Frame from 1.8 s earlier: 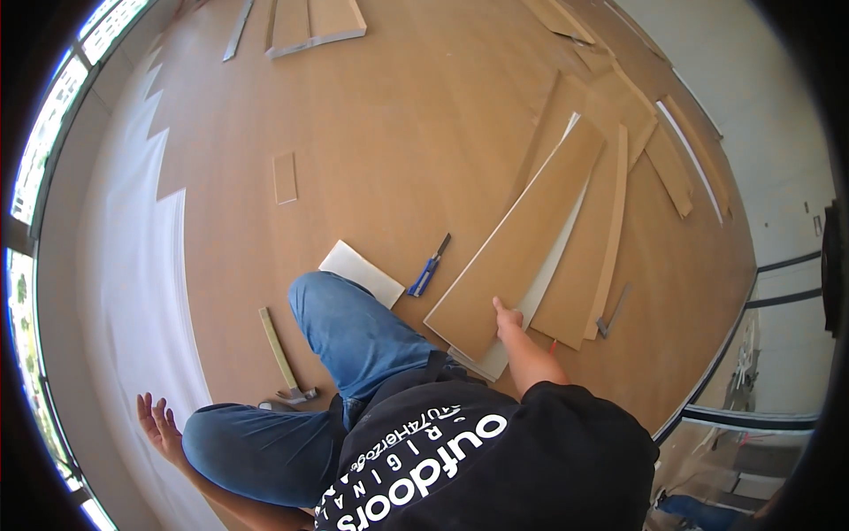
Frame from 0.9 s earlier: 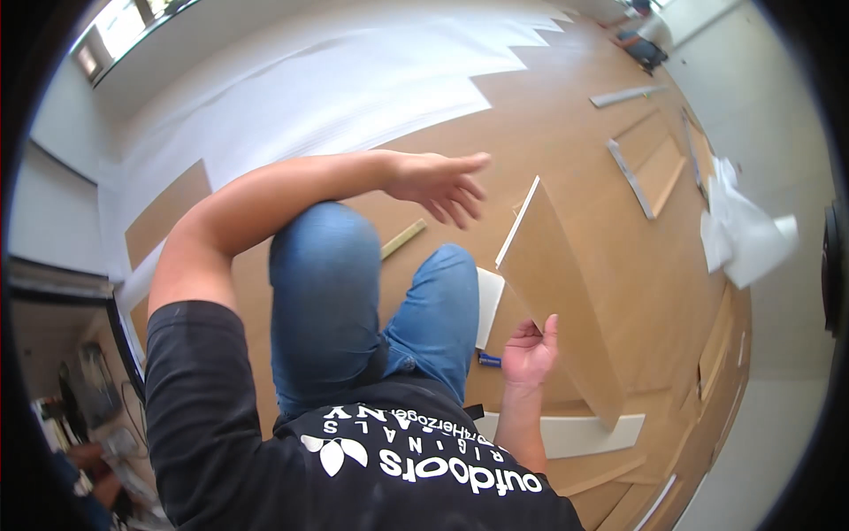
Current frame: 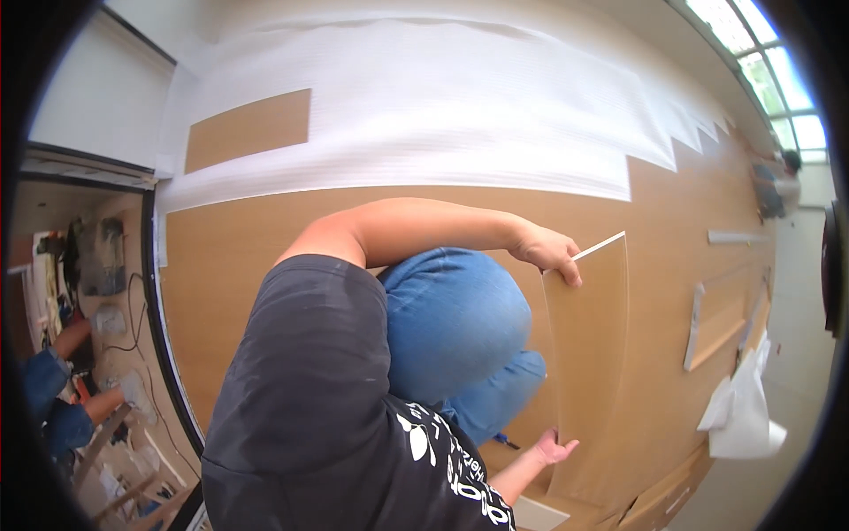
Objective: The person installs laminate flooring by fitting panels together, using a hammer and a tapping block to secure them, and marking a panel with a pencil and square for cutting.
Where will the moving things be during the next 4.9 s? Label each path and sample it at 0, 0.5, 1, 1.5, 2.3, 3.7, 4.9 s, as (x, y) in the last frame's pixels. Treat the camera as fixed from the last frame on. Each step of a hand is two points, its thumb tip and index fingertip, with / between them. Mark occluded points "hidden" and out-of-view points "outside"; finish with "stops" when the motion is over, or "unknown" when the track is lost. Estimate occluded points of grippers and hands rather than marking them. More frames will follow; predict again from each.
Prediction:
long wood-look laminate plank: (586, 378) (575, 263) (506, 225) (511, 208) (504, 159) (520, 156) (482, 157)
short cut laminate plank: (248, 129) (248, 129) (252, 122) (245, 99) stops
left hand: (575, 285)/(574, 287) (348, 145)/(341, 143) (305, 124)/(300, 115) (443, 143)/(436, 131) (403, 124)/(382, 137) (399, 115)/(377, 125) (397, 121)/(380, 136)
right hand: (580, 442)/(580, 426) (641, 306)/(627, 293) (559, 237)/(539, 230) (514, 227)/(490, 212) (537, 194)/(528, 194) (535, 190)/(525, 193) (533, 190)/(530, 203)

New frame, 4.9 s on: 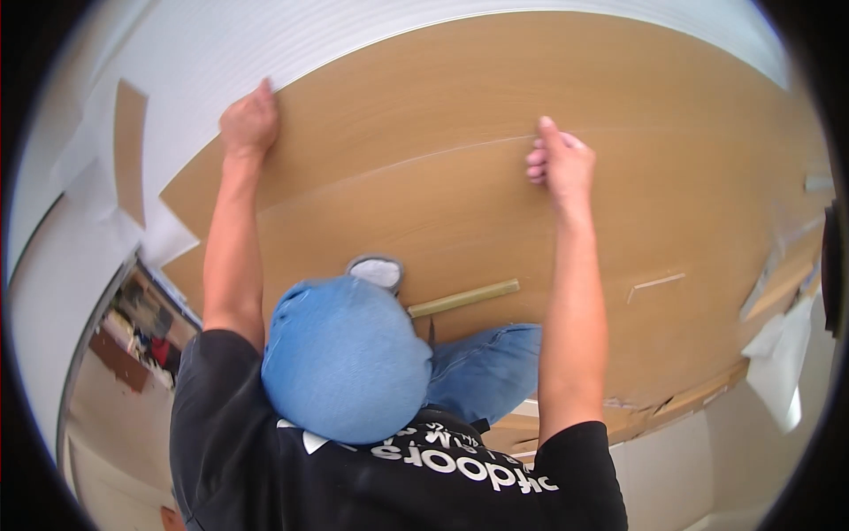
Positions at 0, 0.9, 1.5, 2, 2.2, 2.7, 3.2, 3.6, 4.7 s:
long wood-look laminate plank: (424, 90) (420, 78) (472, 90) stops
claw hammer with yellowish handle: (454, 300) (454, 308) (455, 312) (551, 338) (576, 371) (657, 284) (738, 68) (717, 4) (691, 9)
left hand: (269, 82)/(266, 107) (287, 50)/(297, 53) (345, 267)/(348, 264) (448, 378)/(451, 370) (491, 309)/(482, 286) (428, 76)/(415, 31) (439, 105)/(428, 50) (426, 105)/(419, 49) (417, 100)/(417, 38)
right hand: (544, 120)/(539, 144) (430, 313)/(434, 309) (443, 315)/(451, 306) (520, 366)/(534, 356) (558, 383)/(574, 371) (644, 290)/(664, 289) (753, 93)/(755, 77) (730, 17)/(723, 3) unknown

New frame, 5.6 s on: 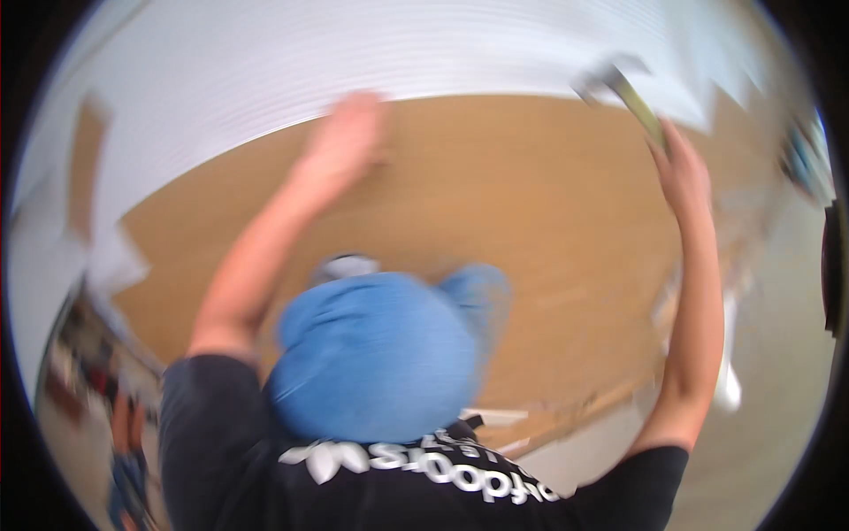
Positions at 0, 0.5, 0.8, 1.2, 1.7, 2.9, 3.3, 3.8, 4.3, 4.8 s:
long wood-look laminate plank: (496, 417) (496, 417) (496, 417) (496, 417) (496, 417) (496, 417) (496, 417) (457, 427) (459, 452) (528, 428)
claw hammer with yellowish handle: (643, 113) hidden hidden hidden (536, 299) stops
left hand: (378, 148)/(380, 106) (246, 137)/(230, 126) (181, 166)/(170, 162) (185, 173)/(179, 168) (168, 190)/(151, 174) (335, 111)/(354, 76) (391, 96)/(394, 95) (502, 126)/(494, 132) (472, 169)/(466, 170) (590, 343)/(563, 319)
right hand: (653, 142)/(661, 117) (515, 238)/(507, 221) (503, 246)/(500, 226) (507, 296)/(511, 278) (512, 296)/(516, 291) (552, 251)/(572, 254) (398, 416)/(389, 429) (397, 372)/(391, 390) (402, 423)/(401, 419) (526, 450)/(536, 446)

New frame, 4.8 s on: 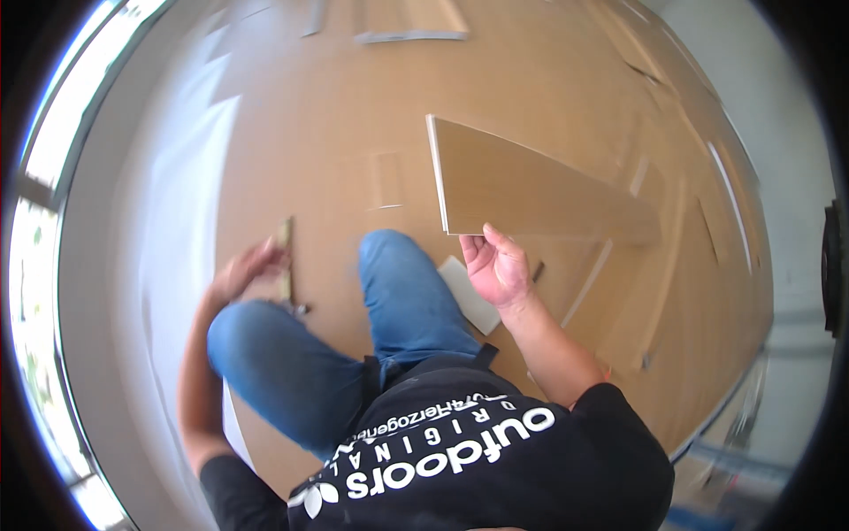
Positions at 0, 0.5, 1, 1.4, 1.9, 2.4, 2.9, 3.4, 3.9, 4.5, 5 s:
long wood-look laminate plank: (550, 196) (462, 210) (373, 189) (284, 214) (214, 247) (200, 254) (202, 251) (202, 251) (199, 252) (225, 281) (219, 280)
left hand: (278, 245)/(295, 255) (365, 205)/(367, 209) (241, 255)/(209, 238) (242, 299)/(237, 319) (226, 336)/(234, 355) (209, 344)/(221, 362) (202, 346)/(213, 365) (203, 345)/(215, 364) (200, 348)/(214, 365) (209, 342)/(222, 354) (214, 338)/(222, 345)
right hand: (496, 228)/(484, 216) (538, 240)/(511, 237) (489, 179)/(471, 177) (316, 199)/(305, 208) (252, 234)/(253, 245) (248, 237)/(249, 244) (246, 243)/(250, 251) (247, 242)/(251, 249) (242, 242)/(253, 251) (248, 239)/(259, 245) (272, 250)/(278, 250)

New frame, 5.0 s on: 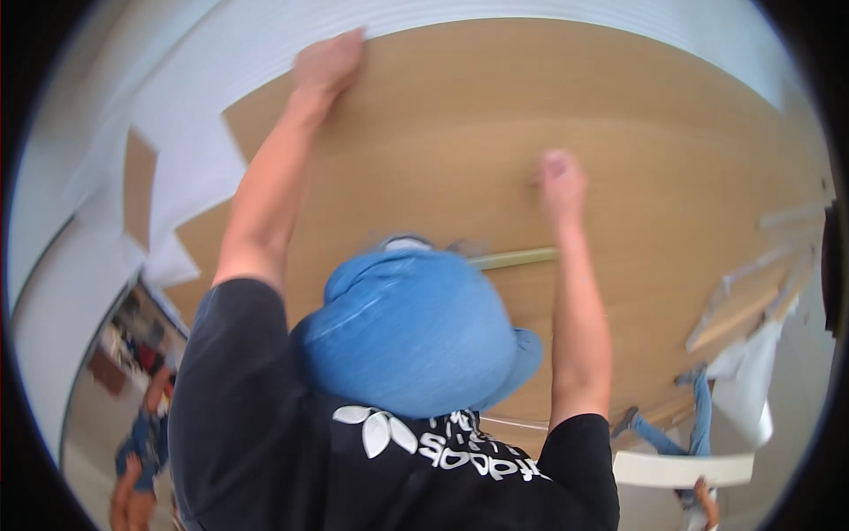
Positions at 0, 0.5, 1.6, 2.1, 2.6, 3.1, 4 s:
long wood-look laminate plank: (484, 66) (543, 93) stops
claw hammer with yellowish handle: (504, 259) (567, 209) (657, 141) (724, 83) (740, 47) (721, 51) (733, 52)
left hand: (352, 36)/(344, 45) (473, 30)/(461, 13) (544, 71)/(526, 28) (561, 81)/(541, 28) (553, 76)/(543, 27) (555, 77)/(543, 23) (560, 78)/(549, 23)
right hand: (536, 159)/(535, 166) (561, 221)/(555, 208) (629, 152)/(639, 132) (711, 93)/(710, 79) (728, 40)/(722, 29) (740, 45)/(733, 40) (751, 51)/(745, 44)

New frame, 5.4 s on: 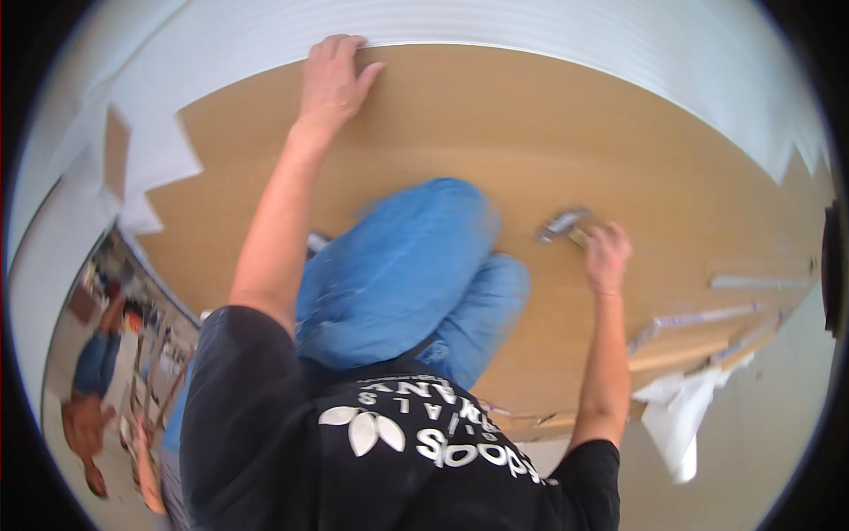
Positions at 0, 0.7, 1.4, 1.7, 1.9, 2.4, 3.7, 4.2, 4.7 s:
long wood-look laminate plank: (471, 93) (480, 65) (470, 96) stops
left hand: (378, 64)/(360, 42) (277, 81)/(251, 71) (266, 99)/(240, 84) (548, 81)/(574, 53) (609, 104)/(631, 80) (596, 107)/(621, 80) (591, 72)/(619, 53) (308, 82)/(323, 62) (591, 288)/(631, 254)
right hand: (594, 237)/(597, 223) (622, 86)/(623, 69) (580, 95)/(589, 66) (616, 89)/(646, 70) (720, 85)/(754, 98) (697, 110)/(720, 113) (523, 264)/(538, 257) (296, 333)/(292, 330) (317, 326)/(314, 325)

